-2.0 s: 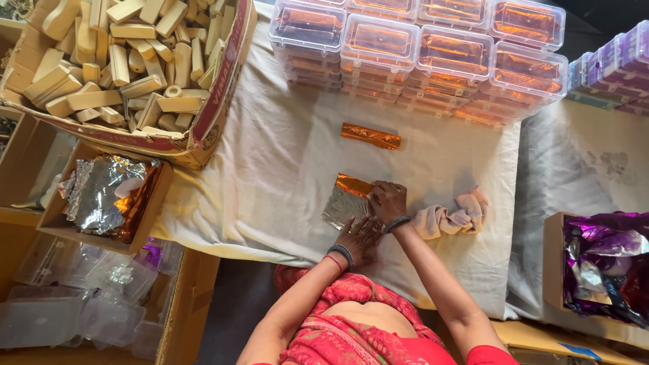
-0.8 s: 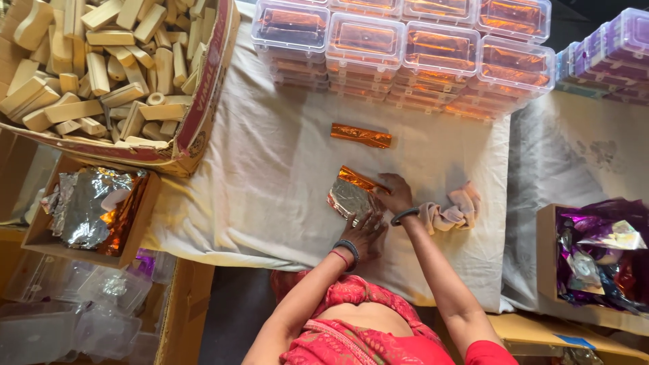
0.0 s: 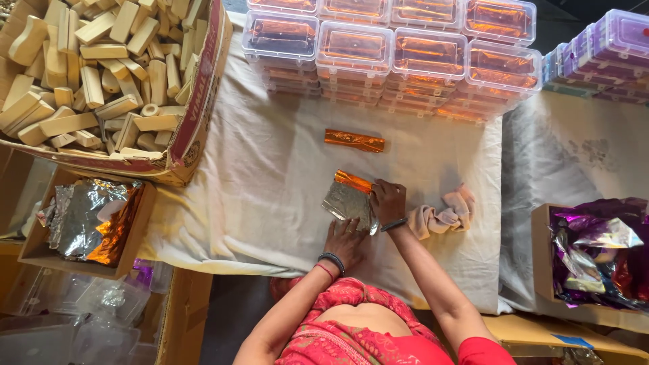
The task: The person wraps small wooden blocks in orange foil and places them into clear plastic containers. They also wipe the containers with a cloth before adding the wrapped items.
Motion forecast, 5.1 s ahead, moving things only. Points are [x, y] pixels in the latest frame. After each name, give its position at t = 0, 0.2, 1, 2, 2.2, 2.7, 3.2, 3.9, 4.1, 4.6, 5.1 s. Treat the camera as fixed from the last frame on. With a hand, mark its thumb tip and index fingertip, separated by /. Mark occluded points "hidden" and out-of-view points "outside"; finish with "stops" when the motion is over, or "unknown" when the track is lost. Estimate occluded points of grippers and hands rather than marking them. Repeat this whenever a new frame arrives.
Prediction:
orange foil-wrapped block: [360, 187] [359, 189] [355, 194] [352, 203] [351, 204] [348, 211] [346, 213] [405, 172] [420, 157] [422, 150] [424, 148]
left hand: [363, 258]/[366, 228] [363, 258]/[368, 228] [364, 257]/[368, 226] [368, 257]/[369, 228] [364, 258]/[367, 230] [367, 259]/[366, 230] [353, 261]/[358, 238] [353, 260]/[357, 240] [354, 261]/[359, 241] [355, 264]/[359, 246] [352, 263]/[351, 255]
right hand: [371, 193]/[372, 187] [370, 197]/[370, 191] [364, 202]/[366, 195] [360, 207]/[360, 201] [357, 210]/[358, 204] [355, 215]/[354, 203] [353, 218]/[350, 208] [409, 179]/[405, 169] [420, 165]/[419, 156] [421, 161]/[419, 145] [377, 228]/[376, 209]

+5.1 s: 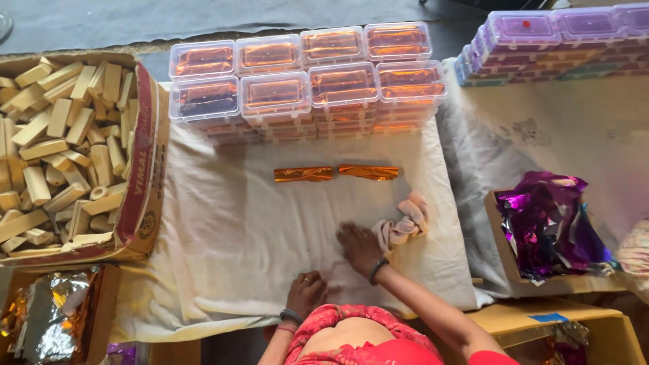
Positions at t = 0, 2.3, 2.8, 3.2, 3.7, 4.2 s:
left hand: [327, 294]/[325, 285] [69, 361]/[63, 356] outside outside outside outside

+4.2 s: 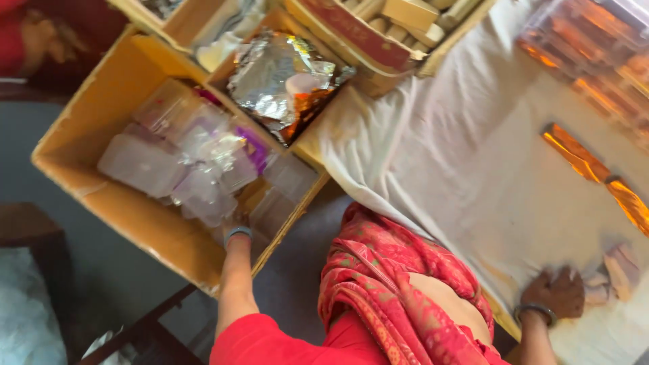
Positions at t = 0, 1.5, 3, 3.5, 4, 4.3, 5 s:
pale pink cloth: [615, 274] [592, 314] [550, 234] [536, 217] [557, 248] [550, 251] [536, 228]
clear plastic hinged container: [239, 229] [502, 227] [497, 221] [488, 218] [490, 223] [488, 226] [521, 228]
left hand: [253, 221]/[253, 210] [473, 233]/[486, 196] [461, 238]/[475, 186] [462, 235]/[475, 187] [469, 215]/[463, 177] [472, 216]/[466, 196] [478, 222]/[496, 210]
right hand: [550, 278]/[567, 275] [585, 302]/[632, 304] [510, 243]/[521, 224] [495, 224]/[510, 204] [517, 246]/[535, 242] [519, 245]/[529, 246] [508, 237]/[509, 225]

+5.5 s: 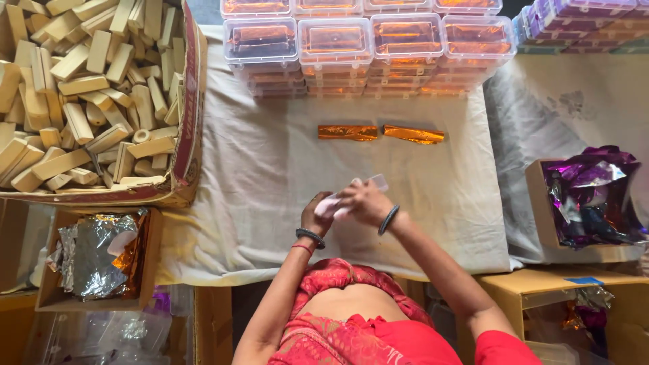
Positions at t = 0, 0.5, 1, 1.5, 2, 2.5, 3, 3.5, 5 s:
pale pink cloth: [333, 207] [388, 177] [352, 186] [370, 171] [395, 181] [348, 212] [338, 216] [389, 192] [338, 204]
clear plastic hinged container: [355, 193] [353, 193] [340, 198] [348, 197] [342, 184] [326, 179] [315, 180] [332, 187] [333, 183]
left hand: [336, 209]/[331, 194] [336, 209]/[329, 193] [345, 207]/[329, 189] [334, 204]/[325, 196] [319, 195]/[327, 197] [310, 197]/[316, 196] [329, 192]/[334, 194] [305, 197]/[291, 185] [313, 200]/[302, 181]
right hand: [346, 210]/[336, 203] [386, 178]/[387, 181] [353, 194]/[353, 182] [368, 182]/[369, 159] [391, 180]/[391, 175] [347, 213]/[344, 202] [345, 225]/[343, 208] [388, 186]/[388, 179] [362, 209]/[347, 203]

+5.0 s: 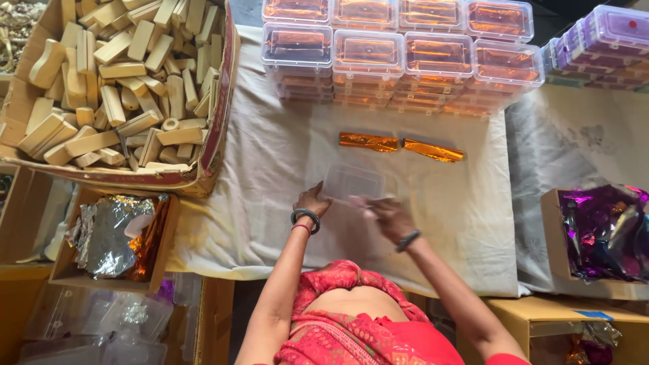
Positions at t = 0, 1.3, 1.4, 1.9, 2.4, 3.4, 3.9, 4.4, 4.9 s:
pale pink cloth: [363, 206] [443, 219] [443, 219] [443, 219] [443, 219] [427, 178] [372, 160] [368, 161] [380, 179]
clear plastic hinged container: [352, 186] [351, 205] [352, 205] [356, 197] [370, 203] [357, 201] [356, 204] [356, 194] [349, 181]
left hand: [331, 200]/[321, 180] [343, 202]/[311, 186] [343, 203]/[312, 186] [343, 208]/[317, 178] [338, 188]/[333, 171] [327, 182]/[343, 181] [331, 186]/[345, 182] [334, 183]/[344, 174] [329, 178]/[337, 167]
right hand: [379, 213]/[365, 206] [367, 216]/[369, 203] [369, 216]/[370, 204] [389, 198]/[383, 194] [409, 173]/[401, 174] [413, 191]/[421, 179] [370, 174]/[369, 158] [372, 176]/[369, 151] [372, 192]/[372, 178]

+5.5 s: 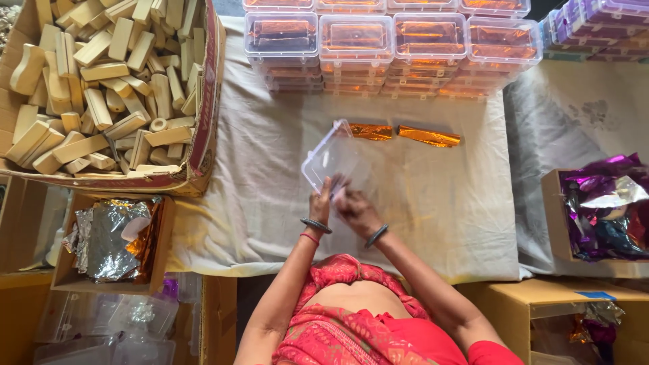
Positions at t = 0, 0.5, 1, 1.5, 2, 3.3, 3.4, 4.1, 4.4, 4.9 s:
pale pink cloth: [342, 196] [352, 176] [339, 195] [352, 187] hidden [338, 186] [340, 178] [334, 190] [354, 193] [371, 169]
clear plastic hinged container: [336, 167] [340, 168] [329, 161] [353, 173] [345, 166] [321, 172] [316, 170] [328, 168] [337, 168] [292, 177]
left hand: [327, 178]/[340, 175] [332, 178]/[340, 171] [316, 174]/[327, 167] [343, 179]/[341, 185] [332, 177]/[334, 181] [310, 181]/[318, 176] [303, 179]/[314, 174] [315, 175]/[322, 174] [324, 177]/[329, 175] [264, 185]/[280, 177]
right hand: [341, 209]/[336, 197] [353, 189]/[353, 175] [339, 194]/[331, 188] [355, 193]/[348, 184] [331, 223]/[324, 214] [339, 190]/[341, 185] [341, 174]/[339, 178] [341, 192]/[338, 181] [340, 209]/[332, 200] [369, 175]/[366, 168]

